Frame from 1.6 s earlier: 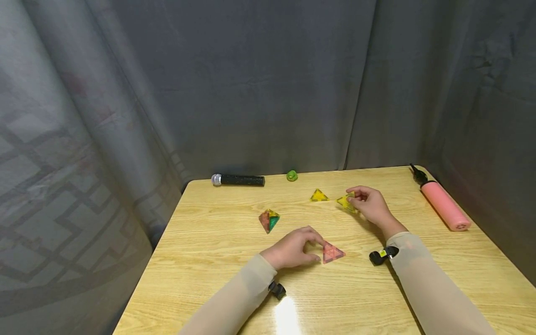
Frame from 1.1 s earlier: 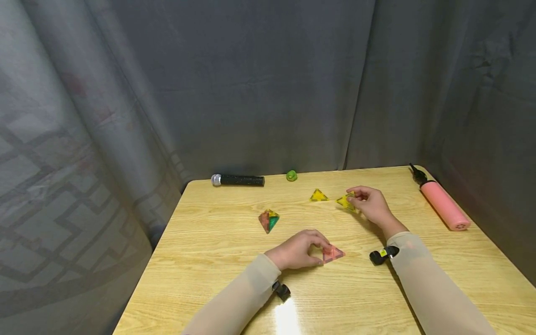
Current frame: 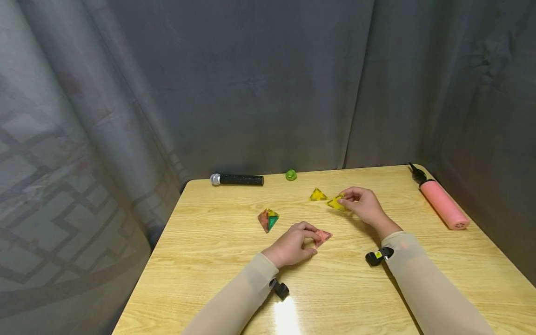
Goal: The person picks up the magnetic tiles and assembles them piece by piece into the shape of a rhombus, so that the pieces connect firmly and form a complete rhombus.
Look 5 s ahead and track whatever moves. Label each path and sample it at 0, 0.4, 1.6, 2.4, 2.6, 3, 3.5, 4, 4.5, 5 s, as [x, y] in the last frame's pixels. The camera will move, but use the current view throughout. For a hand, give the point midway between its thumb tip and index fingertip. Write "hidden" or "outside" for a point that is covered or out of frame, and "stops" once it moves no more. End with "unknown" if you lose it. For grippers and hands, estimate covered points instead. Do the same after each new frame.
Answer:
yellow triangular magnetic tile: [335, 203] [330, 206] [318, 216] [316, 220] stops
right hand: [344, 200] [339, 202] [325, 213] [322, 219] [322, 219] [322, 220] [328, 209] [334, 195] [329, 191] [324, 192]

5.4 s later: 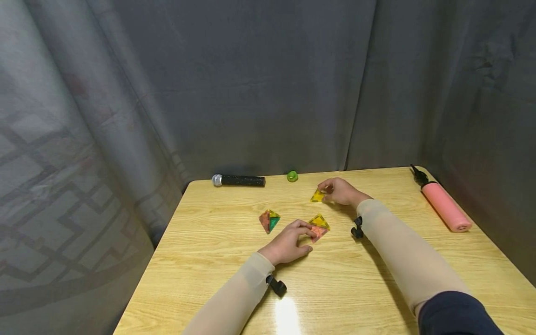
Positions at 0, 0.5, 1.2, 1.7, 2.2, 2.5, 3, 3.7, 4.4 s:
yellow triangular magnetic tile: [318, 196] [321, 197] [328, 197] [333, 196] [335, 197] [336, 199] [340, 198] stops
right hand: [325, 195] [326, 196] [333, 196] [338, 197] [341, 194] [342, 194] [348, 194] stops

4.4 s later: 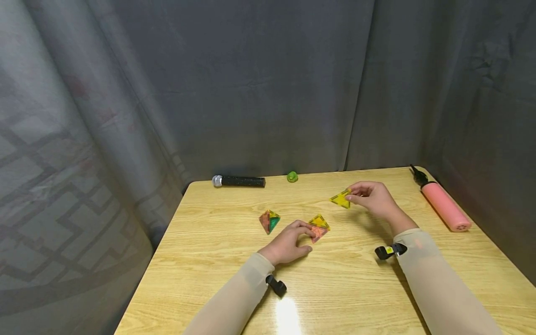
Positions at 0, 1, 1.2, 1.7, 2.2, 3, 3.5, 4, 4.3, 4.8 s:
yellow triangular magnetic tile: [343, 199] [334, 210] [333, 212] [331, 220] [327, 226] [321, 232] stops
right hand: [352, 195] [344, 207] [343, 209] [339, 217] [334, 223] [329, 228] [328, 227] [327, 224] [323, 227] [321, 229]

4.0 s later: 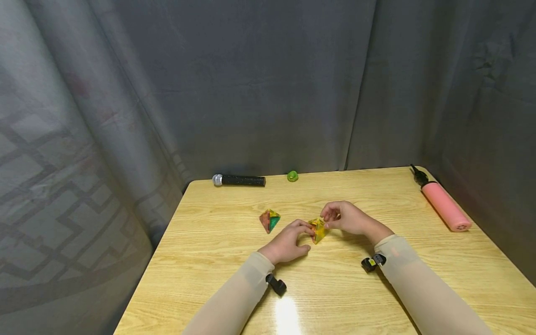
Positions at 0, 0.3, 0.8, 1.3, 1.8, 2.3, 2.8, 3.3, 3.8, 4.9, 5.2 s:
pink triangular magnetic tile: [314, 232] [314, 232] [314, 232] [315, 232] [315, 232] [317, 229] [321, 225] [324, 222] [325, 220] [323, 221] [320, 223]
yellow triangular magnetic tile: [317, 222] [317, 223] [317, 223] [317, 223] [317, 222] [319, 220] [323, 217] [326, 214] [328, 213] [326, 214] [323, 215]
yellow triangular magnetic tile: [320, 232] [319, 232] [319, 231] [319, 232] [320, 230] [323, 227] [326, 224] [330, 221] [330, 220] [328, 221] [326, 223]
left hand: [317, 243] [317, 244] [317, 244] [317, 243] [315, 238] [308, 226] [285, 206] [269, 206] [268, 212] [276, 222] [278, 223]

